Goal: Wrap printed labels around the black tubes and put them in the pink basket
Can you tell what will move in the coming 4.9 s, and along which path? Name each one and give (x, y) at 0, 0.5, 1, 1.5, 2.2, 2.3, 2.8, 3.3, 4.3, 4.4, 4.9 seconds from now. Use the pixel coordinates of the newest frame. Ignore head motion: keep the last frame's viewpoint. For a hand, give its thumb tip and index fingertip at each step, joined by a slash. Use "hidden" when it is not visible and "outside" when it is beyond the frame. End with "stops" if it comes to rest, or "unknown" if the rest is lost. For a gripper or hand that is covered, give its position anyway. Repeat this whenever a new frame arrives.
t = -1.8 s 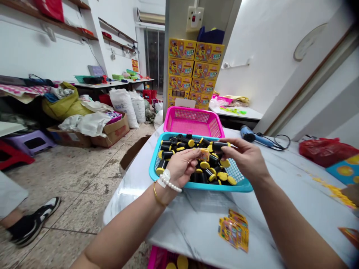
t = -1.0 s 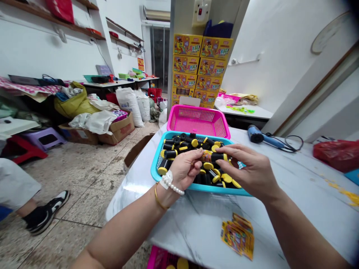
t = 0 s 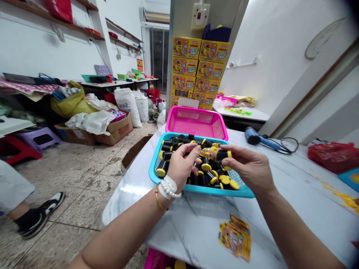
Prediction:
black tube with yellow cap: (222, 155) (228, 173) (222, 175) (225, 175) (226, 177) (228, 181) (229, 184) (231, 191) hidden hidden hidden
yellow printed label sleeve: (209, 153) (214, 168) (218, 173) (221, 174) (224, 176) (226, 180) (228, 183) (230, 190) hidden hidden hidden
yellow printed label sleeve: hidden hidden hidden hidden hidden hidden hidden hidden (227, 230) (228, 230) (238, 199)
left hand: (204, 147)/(201, 148) (226, 175)/(221, 163) (231, 181)/(228, 170) (229, 179)/(231, 171) (224, 165)/(216, 174) (226, 167)/(218, 179) (234, 176)/(227, 191) (233, 175)/(228, 196) (245, 194)/(233, 192) (243, 192)/(231, 195) (242, 200)/(233, 201)
right hand: (220, 160)/(221, 149) (231, 180)/(235, 162) (228, 183)/(230, 176) (228, 183)/(232, 175) (232, 184)/(229, 169) (233, 186)/(231, 175) (239, 188)/(238, 183) (235, 194)/(235, 186) (235, 244)/(229, 234) (231, 235)/(227, 234) (242, 206)/(240, 198)

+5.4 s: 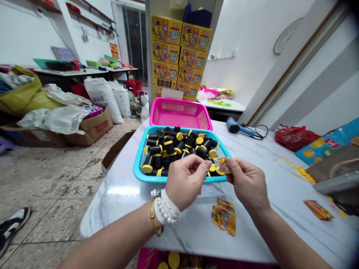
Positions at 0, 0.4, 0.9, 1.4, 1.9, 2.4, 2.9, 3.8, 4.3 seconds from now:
yellow printed label sleeve: (222, 166) (219, 172) (217, 169) (207, 157) (204, 157) (217, 162) (214, 164) (218, 159) (207, 161)
black tube with yellow cap: hidden hidden hidden hidden (221, 153) (226, 173) (226, 171) (226, 166) hidden
left hand: (212, 161)/(206, 173) (221, 168)/(217, 174) (220, 167)/(214, 175) (204, 155)/(200, 161) (200, 151)/(198, 163) (207, 158)/(206, 161) (210, 160)/(207, 165) (216, 165)/(205, 164) (212, 162)/(210, 166)
right hand: (225, 160)/(224, 171) (224, 170)/(222, 180) (221, 172)/(220, 180) (214, 144)/(211, 136) (224, 150)/(216, 143) (219, 160)/(215, 163) (218, 162)/(216, 165) (217, 163)/(215, 161) (213, 165)/(207, 157)

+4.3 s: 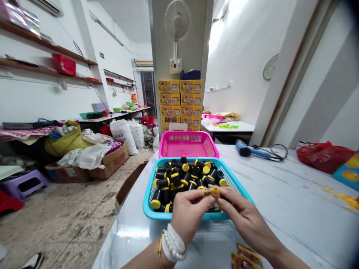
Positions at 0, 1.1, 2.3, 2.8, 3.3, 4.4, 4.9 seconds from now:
yellow printed label sleeve: (212, 194) (214, 196) (215, 201) (213, 197) (219, 200) (217, 211) (215, 216)
black tube with yellow cap: hidden (226, 198) (219, 202) (216, 199) (221, 202) (218, 212) (215, 217)
left hand: (215, 195)/(215, 199) (211, 189)/(212, 197) (221, 204)/(220, 199) (219, 200)/(218, 190) (220, 200)/(220, 201) (219, 195)/(216, 214) (220, 195)/(225, 225)
right hand: (219, 198)/(212, 188) (224, 204)/(227, 193) (226, 212)/(223, 199) (223, 205)/(222, 195) (226, 204)/(220, 188) (226, 213)/(223, 206) (226, 220)/(219, 218)

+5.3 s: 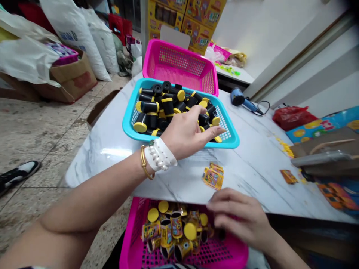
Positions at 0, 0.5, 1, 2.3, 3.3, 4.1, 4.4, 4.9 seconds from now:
yellow printed label sleeve: hidden (229, 156) (210, 129) (218, 126) (221, 126) (215, 115) (206, 113) (203, 108)
left hand: (223, 129)/(209, 117) (229, 141)/(216, 150) (212, 131)/(214, 130) (221, 122)/(216, 125) (227, 122)/(215, 123) (212, 116)/(210, 117) (207, 114)/(202, 121) (204, 108)/(192, 116)
right hand: (215, 213)/(209, 203) (226, 164)/(225, 161) (213, 122)/(211, 129) (222, 127)/(218, 134) (227, 125)/(223, 136) (203, 129)/(205, 135) (193, 138)/(197, 133) (209, 124)/(205, 124)

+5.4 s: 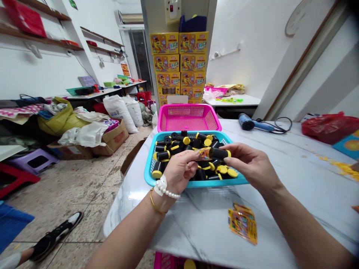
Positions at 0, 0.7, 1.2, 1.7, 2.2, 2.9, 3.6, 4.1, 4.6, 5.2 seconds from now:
yellow printed label sleeve: (204, 153) (204, 157) (205, 158) (208, 159) (207, 163) (204, 163) (207, 161) (205, 161) (206, 163) (210, 171)
black tube with yellow cap: (219, 154) (220, 157) (220, 160) (217, 163) (210, 164) (209, 164) (211, 161) (209, 161) (209, 164) (212, 172)
left hand: (203, 153)/(202, 156) (201, 152)/(199, 156) (202, 154)/(202, 155) (211, 154)/(206, 156) (213, 155)/(209, 158) (216, 163)/(213, 165) (218, 168)/(214, 161) (213, 157)/(204, 166) (217, 160)/(208, 170) (216, 157)/(211, 177)
right hand: (223, 159)/(221, 151) (224, 162)/(222, 152) (223, 166)/(220, 154) (220, 171)/(220, 157) (214, 171)/(214, 156) (215, 172)/(217, 164) (214, 165)/(217, 163) (216, 171)/(216, 160) (215, 172)/(218, 164) (217, 174)/(217, 166)

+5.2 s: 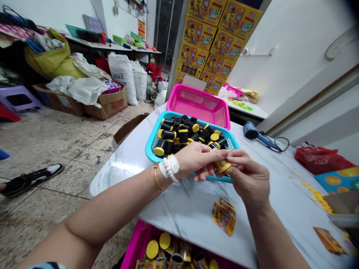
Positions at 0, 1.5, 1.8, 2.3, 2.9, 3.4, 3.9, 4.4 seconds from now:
yellow printed label sleeve: hidden (241, 173) (223, 156) (225, 154) (224, 151) (213, 146) (210, 148) (208, 145)
black tube with yellow cap: hidden hidden hidden hidden hidden hidden (235, 138) (225, 149)
left hand: (236, 151)/(218, 168) (240, 171)/(226, 170) (223, 154)/(214, 161) (218, 143)/(220, 152) (224, 155)/(223, 155) (213, 145)/(210, 149) (209, 142)/(210, 146) (209, 141)/(210, 145)
right hand: (225, 167)/(229, 160) (241, 184)/(241, 181) (220, 154)/(221, 150) (230, 148)/(225, 161) (224, 153)/(221, 165) (220, 134)/(219, 133) (237, 139)/(233, 130) (228, 153)/(230, 145)

